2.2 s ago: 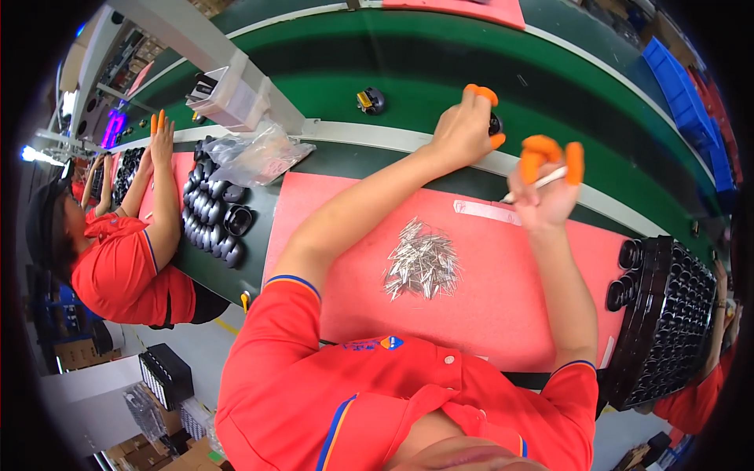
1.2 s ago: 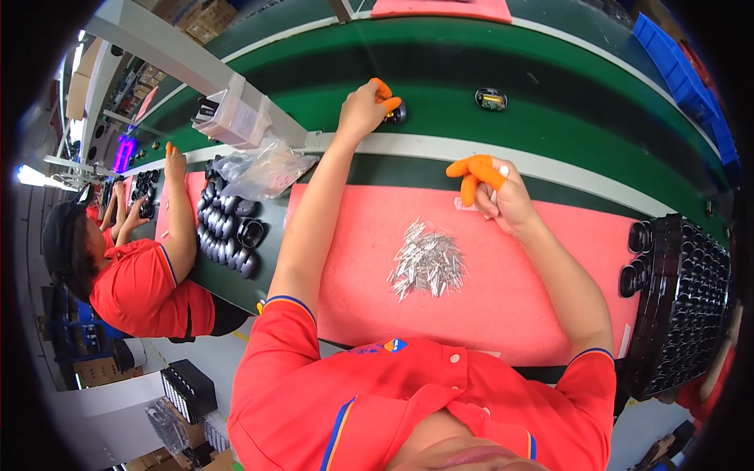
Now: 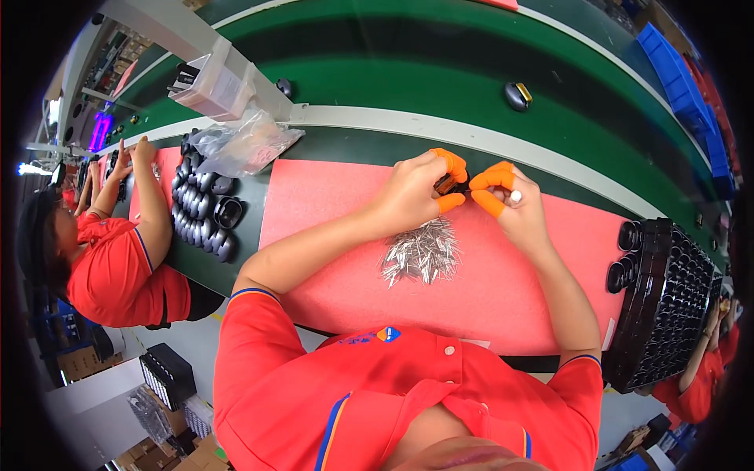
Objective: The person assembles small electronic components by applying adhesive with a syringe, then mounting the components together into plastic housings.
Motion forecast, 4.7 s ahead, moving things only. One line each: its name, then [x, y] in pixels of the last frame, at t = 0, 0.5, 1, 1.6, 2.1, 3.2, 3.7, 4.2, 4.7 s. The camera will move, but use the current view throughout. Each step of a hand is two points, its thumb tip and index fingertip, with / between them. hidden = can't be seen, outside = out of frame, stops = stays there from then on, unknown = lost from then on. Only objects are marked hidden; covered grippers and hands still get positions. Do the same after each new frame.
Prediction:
white pen-shaped tool: [515, 198] [507, 203] [498, 222] [496, 216] [551, 173] hidden [488, 179] [436, 212] [507, 196]
dark earbud charging case: [452, 185] [447, 182] [451, 181] [454, 184] [497, 214] [501, 98] [522, 104] stops
dark earbud charging case: [284, 88] [284, 88] [284, 88] [284, 88] [284, 88] [284, 88] [284, 88] [393, 90] [453, 191]
left hand: [457, 199]/[456, 173] [456, 202]/[451, 180] [456, 201]/[448, 178] [457, 196]/[457, 168] [481, 216]/[500, 189] [493, 114]/[491, 76] [351, 73]/[334, 72] [382, 88]/[371, 71] [452, 194]/[449, 171]
right hand: [478, 194]/[478, 184] [475, 194]/[473, 186] [478, 200]/[473, 182] [481, 197]/[469, 182] [602, 131]/[536, 99] [548, 189]/[494, 183] [455, 183]/[443, 181] [442, 217]/[431, 204] [476, 212]/[465, 195]

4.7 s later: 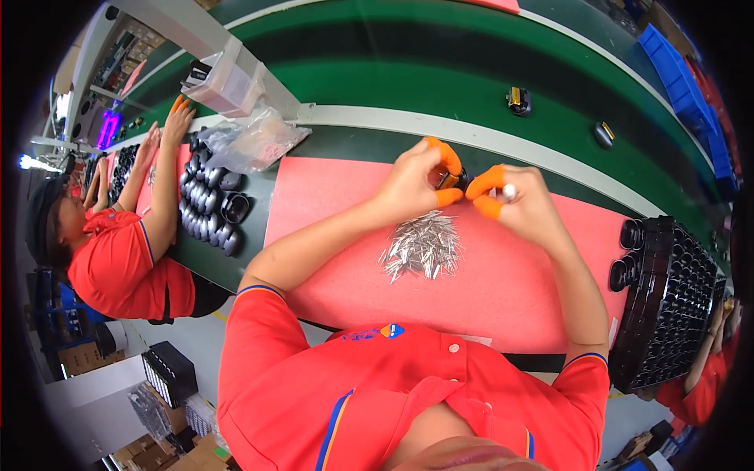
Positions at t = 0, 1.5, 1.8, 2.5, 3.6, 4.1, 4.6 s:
white pen-shaped tool: [509, 192] [496, 221] [502, 215] [541, 183] [549, 173] [505, 185] [498, 187]
dark earbud charging case: [452, 179] [450, 180] [451, 182] [481, 212] hidden [538, 122] [538, 122]
dark earbud charging case: hidden [309, 87] [309, 87] [309, 87] [309, 87] [335, 86] [357, 86]
left hand: [455, 192]/[453, 168] [456, 198]/[451, 177] [461, 198]/[461, 171] [498, 240]/[505, 208] [499, 171]/[507, 150] [398, 66]/[389, 49] [355, 82]/[350, 75]
right hand: [479, 208]/[467, 191] [483, 201]/[472, 183] [485, 203]/[474, 186] [596, 140]/[553, 111] [595, 134]/[554, 121] [517, 137]/[478, 142] [504, 141]/[468, 149]

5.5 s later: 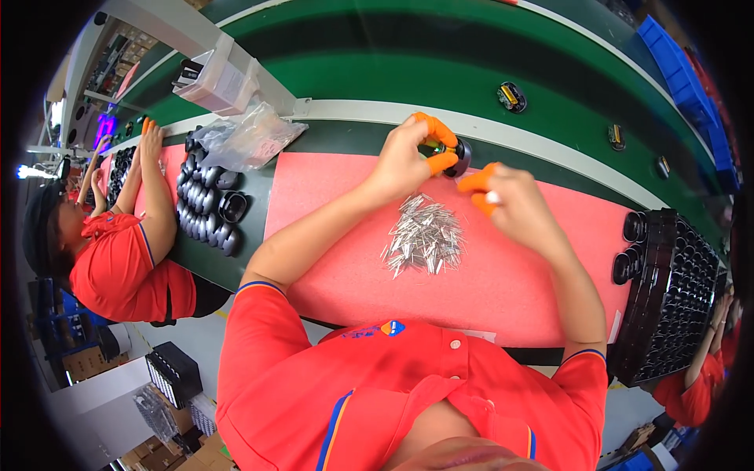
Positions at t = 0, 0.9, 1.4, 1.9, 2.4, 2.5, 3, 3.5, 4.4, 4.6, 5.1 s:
white pen-shaped tool: [492, 198] [525, 176] [523, 179] [537, 178] [533, 179] [530, 183] [533, 186] [536, 185] [521, 183] [524, 189] [519, 195]
dark earbud charging case: [451, 155] [460, 166] [459, 170] [448, 165] [442, 167] [443, 168] [441, 174] [447, 174] [451, 166] [454, 168] [456, 170]
left hand: [452, 159]/[448, 142] [455, 176]/[458, 160] [458, 174]/[460, 158] [458, 160]/[457, 146] [468, 163]/[463, 148] [471, 164]/[464, 149] [470, 168]/[464, 157] [469, 170]/[465, 158] [466, 184]/[460, 164] [468, 187]/[461, 167] [465, 191]/[461, 170]
right hand: [479, 204]/[463, 187] [489, 175]/[487, 165] [486, 178]/[484, 165] [508, 157]/[504, 154] [491, 182]/[490, 175] [490, 183]/[490, 176] [496, 182]/[496, 176] [501, 182]/[502, 177] [485, 196]/[484, 185] [490, 182]/[489, 170] [493, 183]/[485, 171]

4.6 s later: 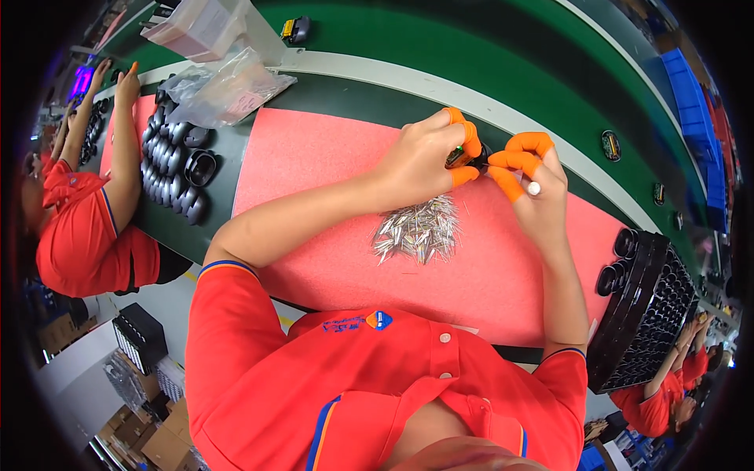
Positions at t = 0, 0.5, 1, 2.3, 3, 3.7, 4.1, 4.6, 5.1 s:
white pen-shaped tool: [533, 188] [525, 193] [511, 203] [543, 195] [458, 209] [448, 204] [448, 198] [548, 184] [519, 209]
dark earbud charging case: [471, 158] [473, 160] [476, 154] [486, 207] [537, 50] [568, 83] stops
dark earbud charging case: [296, 29] [296, 29] [296, 29] [296, 29] [296, 29] [405, 37] [440, 61] [475, 188] [471, 184]
left hand: [471, 174]/[468, 152] [466, 177]/[467, 154] [465, 172]/[466, 147] [485, 225]/[485, 198] [494, 55]/[489, 26] [398, 42]/[385, 26] [421, 73]/[422, 43] [463, 205]/[472, 162] [459, 209]/[457, 175]
right hand: [497, 173]/[499, 161] [498, 174]/[494, 162] [491, 173]/[492, 153] [601, 169]/[552, 166] [465, 204]/[464, 200] [461, 201]/[457, 199] [462, 201]/[463, 194] [497, 182]/[499, 162] [484, 194]/[485, 185]

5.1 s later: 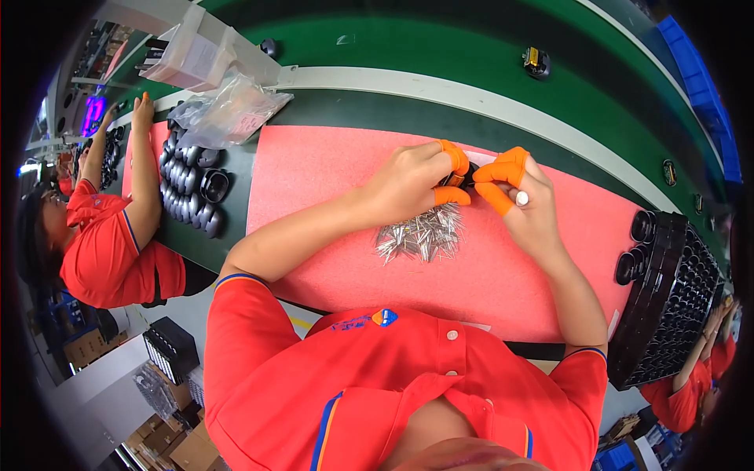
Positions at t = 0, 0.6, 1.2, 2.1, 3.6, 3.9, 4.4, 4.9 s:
white pen-shaped tool: [522, 199] [518, 204] [509, 219] [498, 228] [595, 134] [600, 141] [588, 157] [572, 151]
dark earbud charging case: [461, 177] [461, 178] [459, 177] [461, 178] [497, 54] [587, 91] stops
left hand: [462, 205]/[456, 171] [464, 203]/[459, 170] [459, 200]/[460, 169] [457, 191]/[459, 165] [494, 69]/[495, 38] [540, 85]/[539, 78] [551, 152]/[548, 157] [537, 157]/[534, 160]
right hand: [485, 187]/[484, 178] [490, 187]/[488, 178] [479, 194]/[481, 170] [480, 198]/[478, 179] [658, 127]/[641, 87] [665, 134]/[647, 88] [658, 141]/[625, 91] [642, 132]/[603, 81]

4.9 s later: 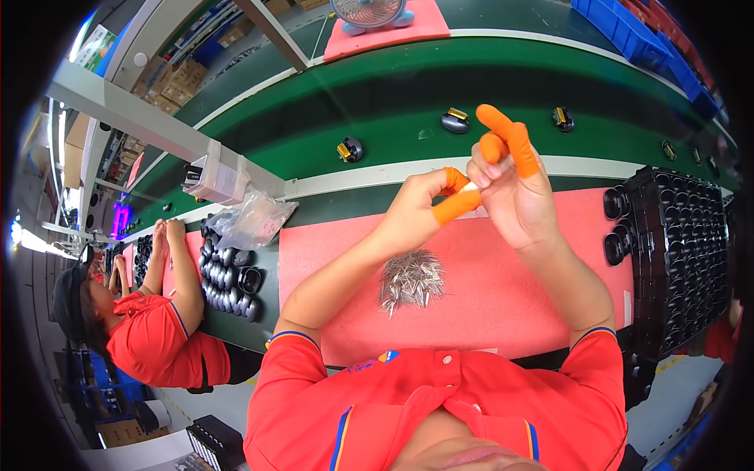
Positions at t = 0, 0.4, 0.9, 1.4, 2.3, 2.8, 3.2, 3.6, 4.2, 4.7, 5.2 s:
white pen-shaped tool: [487, 175] [487, 177] [494, 187] [486, 192] [460, 210] [433, 252] [486, 208] [482, 213] [482, 234] [465, 197] [465, 206]
dark earbud charging case: [350, 150] [350, 150] [350, 150] [377, 145] [403, 147] [402, 202] [399, 213] [394, 211] [393, 210] [389, 231] [370, 235]
left hand: [467, 193]/[471, 197] [471, 207]/[476, 198] [473, 217]/[471, 216] [367, 141]/[358, 140] [410, 151]/[402, 136] [429, 207]/[414, 188] [445, 223]/[432, 206] [444, 224]/[433, 206] [445, 220]/[433, 197] [459, 257]/[456, 224] [459, 261]/[453, 235]
right hand: [525, 127]/[480, 111] [521, 123]/[475, 108] [526, 142]/[465, 139] [464, 154]/[444, 152] [439, 221]/[435, 217] [444, 250]/[426, 240] [458, 217]/[455, 208] [458, 216]/[452, 207] [466, 215]/[450, 205] [496, 134]/[445, 138] [496, 143]/[467, 164]

